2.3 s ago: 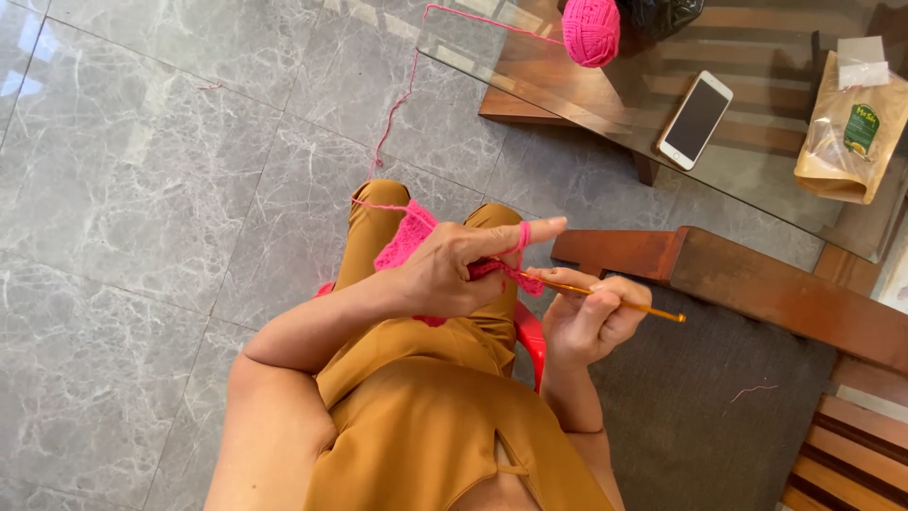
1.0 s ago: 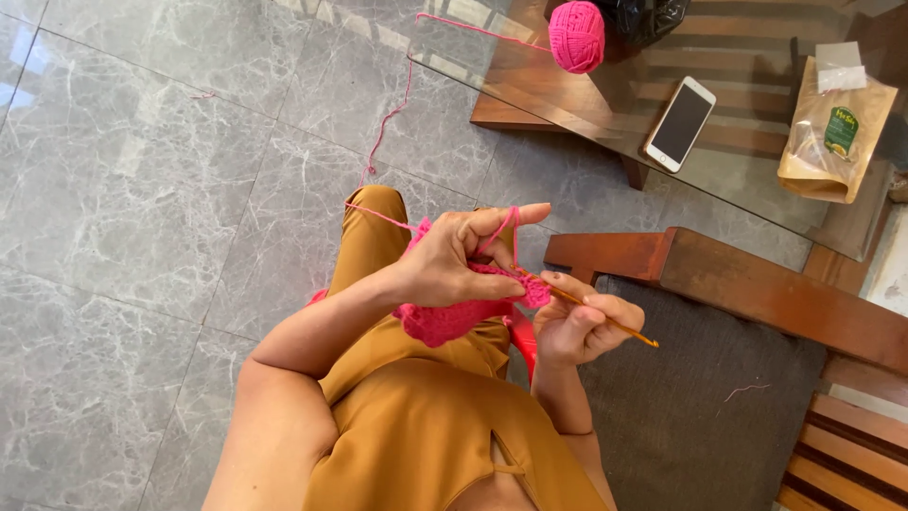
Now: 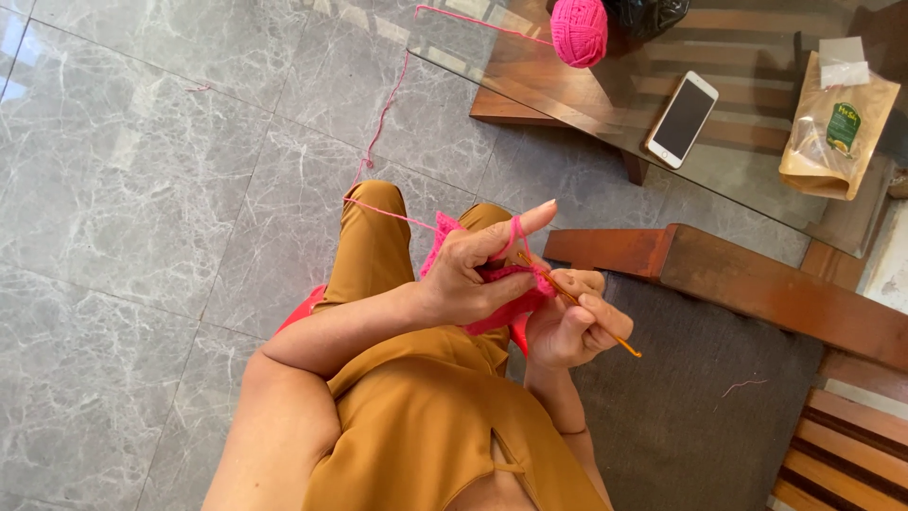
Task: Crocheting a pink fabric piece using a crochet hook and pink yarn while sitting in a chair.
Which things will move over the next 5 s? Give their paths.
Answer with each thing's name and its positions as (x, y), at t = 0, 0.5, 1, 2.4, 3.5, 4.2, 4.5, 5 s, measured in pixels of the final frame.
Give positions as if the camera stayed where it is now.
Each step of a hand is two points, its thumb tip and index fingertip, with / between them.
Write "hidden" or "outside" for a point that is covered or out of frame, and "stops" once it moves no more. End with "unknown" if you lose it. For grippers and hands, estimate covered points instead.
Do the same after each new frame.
orange crochet hook: (585, 308) (577, 295) (584, 301) (582, 362) (602, 317) (581, 256) (568, 249) (607, 252)
pink crocheted fabric piece: (485, 284) (500, 299) (487, 303) (499, 293) (458, 215) (486, 219) (507, 253) (529, 273)
left hand: (535, 275)/(544, 211) (552, 283)/(558, 228) (545, 293)/(558, 225) (551, 296)/(567, 251) (536, 259)/(547, 261) (546, 252)/(550, 207) (548, 264)/(557, 210) (461, 253)/(431, 260)
right hand: (590, 317)/(588, 305) (579, 307)/(578, 296) (600, 324)/(595, 308) (575, 385)/(582, 370) (586, 308)/(588, 307) (603, 260)/(587, 254) (591, 254)/(576, 251) (634, 254)/(616, 251)

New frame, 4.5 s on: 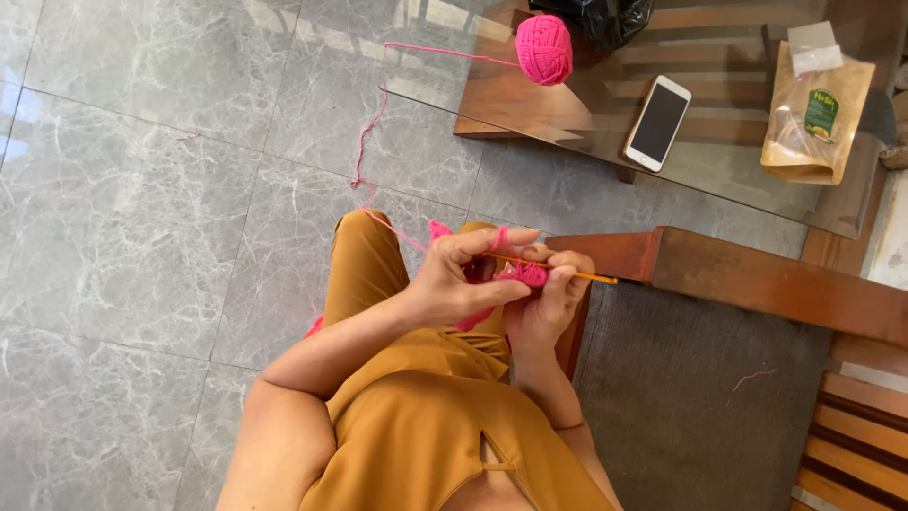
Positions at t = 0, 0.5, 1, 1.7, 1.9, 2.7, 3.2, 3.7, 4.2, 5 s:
orange crochet hook: (552, 267) (592, 264) (560, 262) (535, 289) (521, 306) (556, 325) (559, 339) (589, 340) (571, 313) (571, 285)
pink crocheted fabric piece: (490, 278) (517, 292) (490, 295) (469, 318) (465, 332) (450, 340) (444, 341) (435, 347) (447, 341) (489, 320)
left hand: (528, 288)/(531, 235) (443, 284)/(415, 293) (455, 258)/(433, 275) (500, 306)/(456, 196) (500, 304)/(467, 206) (497, 313)/(490, 217) (489, 306)/(496, 231) (484, 317)/(515, 264) (500, 317)/(517, 268) (482, 286)/(469, 278)
right hand: (574, 271)/(560, 268) (619, 264)/(601, 263) (593, 261)/(579, 260) (549, 293)/(541, 290) (512, 306)/(522, 303) (559, 334)/(556, 323) (564, 360)/(562, 345) (594, 345)/(589, 334) (578, 317)/(572, 308) (596, 273)/(578, 275)

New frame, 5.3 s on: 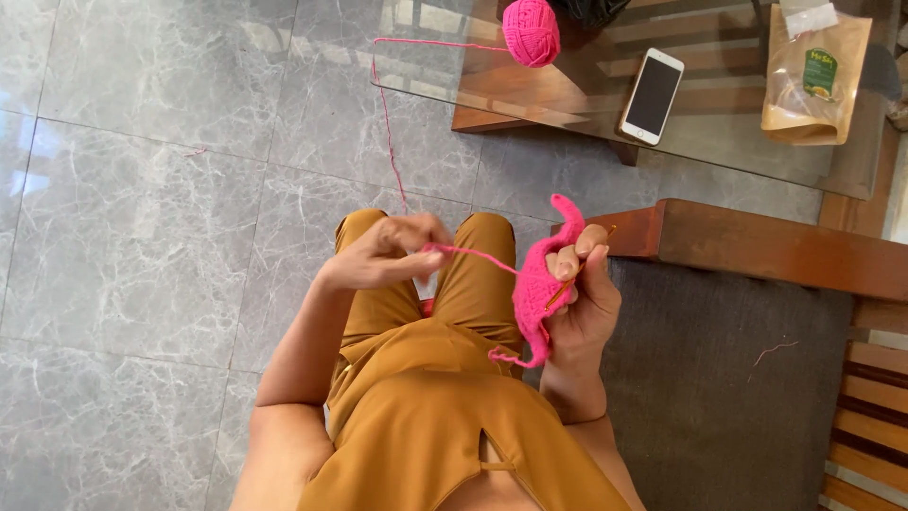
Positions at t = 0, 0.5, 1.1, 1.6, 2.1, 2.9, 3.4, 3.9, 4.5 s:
orange crochet hook: (579, 267) (560, 289) (583, 298) (574, 239) (568, 250) (568, 249) (547, 307) (526, 291) (574, 270)
pink crocheted fabric piece: (545, 287) (494, 327) (477, 318) (492, 293) (483, 313) (429, 285) (425, 278) (470, 322) (447, 295)
left hand: (432, 254)/(415, 274) (495, 336)/(491, 176) (515, 297)/(461, 176) (479, 243)/(463, 257) (491, 332)/(478, 174) (480, 276)/(490, 198) (485, 265)/(490, 200) (510, 283)/(500, 189) (469, 281)/(514, 232)
right hand: (601, 250)/(584, 259) (580, 261)/(565, 272) (587, 313)/(595, 303) (599, 235)/(583, 231) (596, 247)/(581, 241) (580, 243)/(574, 246) (527, 297)/(522, 285) (515, 310)/(523, 305) (599, 267)/(590, 269)

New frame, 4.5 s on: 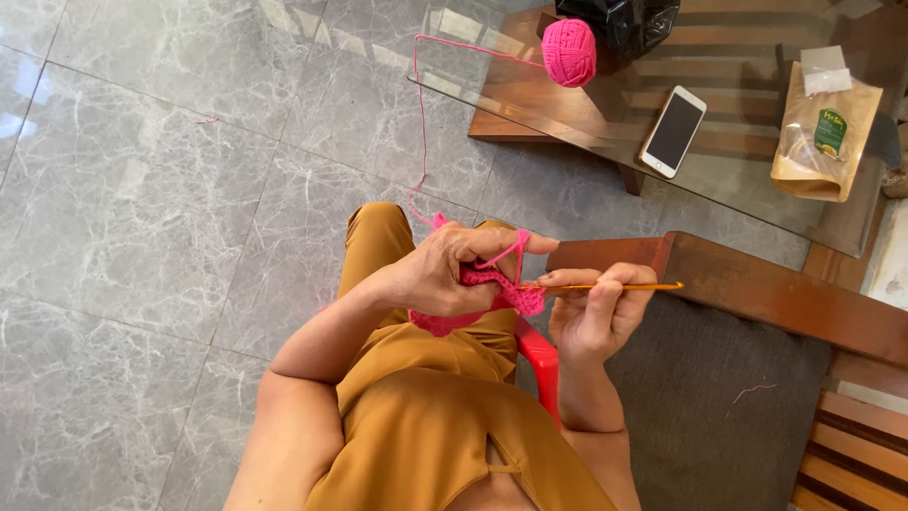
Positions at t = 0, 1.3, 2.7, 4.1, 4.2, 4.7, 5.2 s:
orange crochet hook: (596, 287) (567, 294) (603, 300) (589, 305) (590, 308) (595, 339) (588, 295)
pink crocheted fabric piece: (475, 295) (502, 283) (485, 309) (490, 306) (490, 304) (481, 286) (477, 322)
left hand: (496, 284)/(551, 242) (536, 290)/(540, 219) (512, 301)/(530, 292) (522, 303)/(512, 176) (522, 303)/(517, 179) (509, 297)/(552, 219) (511, 308)/(562, 249)
right hand: (622, 287)/(612, 288) (566, 300)/(574, 299) (623, 304)/(615, 298) (601, 318)/(598, 307) (606, 322)/(603, 311) (599, 353)/(597, 339) (612, 294)/(601, 289)

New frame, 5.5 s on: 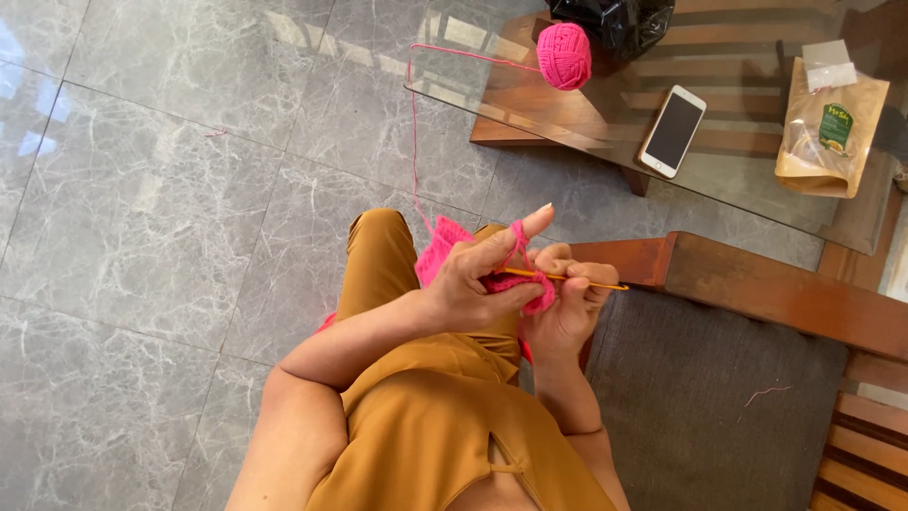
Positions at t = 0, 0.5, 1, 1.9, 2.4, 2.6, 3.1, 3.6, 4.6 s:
orange crochet hook: (562, 278) (563, 277) (570, 286) (593, 340) (577, 276) (565, 267) (579, 246) (591, 264) (589, 371)
pink crocheted fabric piece: (480, 270) (501, 275) (500, 305) (462, 319) (464, 251) (508, 264) (498, 292) (523, 302) (503, 409)
left hand: (540, 288)/(539, 207) (536, 279)/(516, 191) (533, 291)/(524, 190) (501, 303)/(547, 250) (528, 277)/(546, 244) (541, 263)/(538, 217) (518, 268)/(515, 229) (447, 229)/(441, 230) outside/(456, 392)
right hand: (585, 286)/(575, 278) (578, 286)/(573, 279) (581, 302)/(575, 291) (594, 354)/(595, 344) (601, 271)/(589, 269) (586, 268)/(575, 268) (599, 244)/(593, 249) (625, 254)/(613, 261) (614, 365)/(600, 368)

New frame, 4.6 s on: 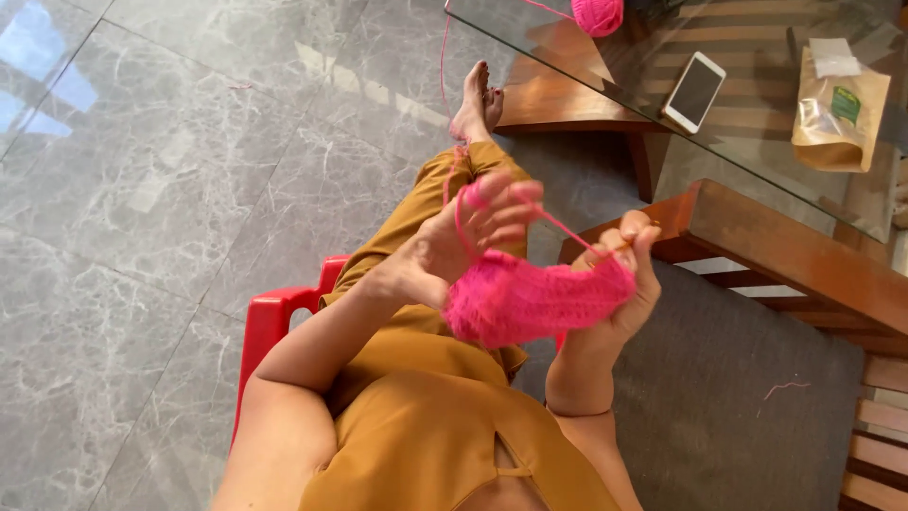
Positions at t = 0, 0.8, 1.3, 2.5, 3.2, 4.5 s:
orange crochet hook: (624, 244) (585, 250) (572, 254) (619, 279) (573, 352) (584, 295)
pink crocheted fabric piece: (532, 298) (495, 326) (492, 309) (479, 315) (487, 286) (497, 315)
left hand: (439, 315)/(507, 184) (559, 287)/(525, 187) (555, 292)/(504, 185) (535, 322)/(530, 221) (543, 275)/(523, 214) (541, 319)/(541, 244)
right hand: (650, 235)/(636, 234) (608, 251)/(600, 251) (597, 255)/(586, 251) (651, 280)/(637, 274) (557, 350)/(570, 332) (608, 304)/(610, 301)

